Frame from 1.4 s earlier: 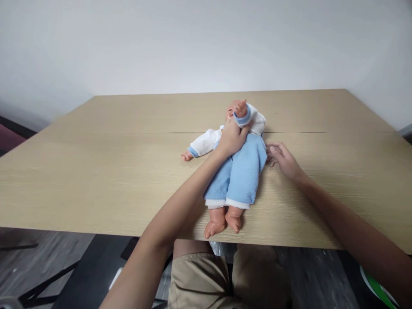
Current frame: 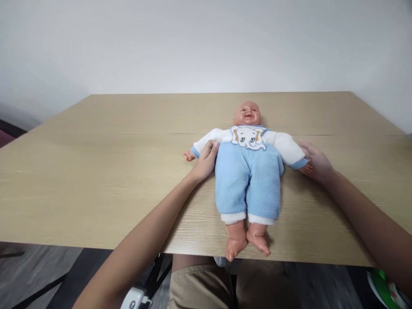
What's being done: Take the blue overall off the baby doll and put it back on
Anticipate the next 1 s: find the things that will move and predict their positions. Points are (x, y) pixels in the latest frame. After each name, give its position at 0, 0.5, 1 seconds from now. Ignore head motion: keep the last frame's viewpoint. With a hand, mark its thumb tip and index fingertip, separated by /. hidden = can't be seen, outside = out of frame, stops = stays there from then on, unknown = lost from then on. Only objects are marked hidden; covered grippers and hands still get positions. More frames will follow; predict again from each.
left hand: (220, 142)/(217, 151) (206, 140)/(205, 137) (208, 141)/(207, 149)

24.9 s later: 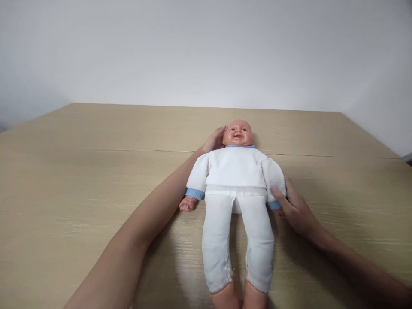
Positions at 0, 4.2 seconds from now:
baby doll: (236, 189) (243, 221)
right hand: (272, 185)/(269, 180) outside

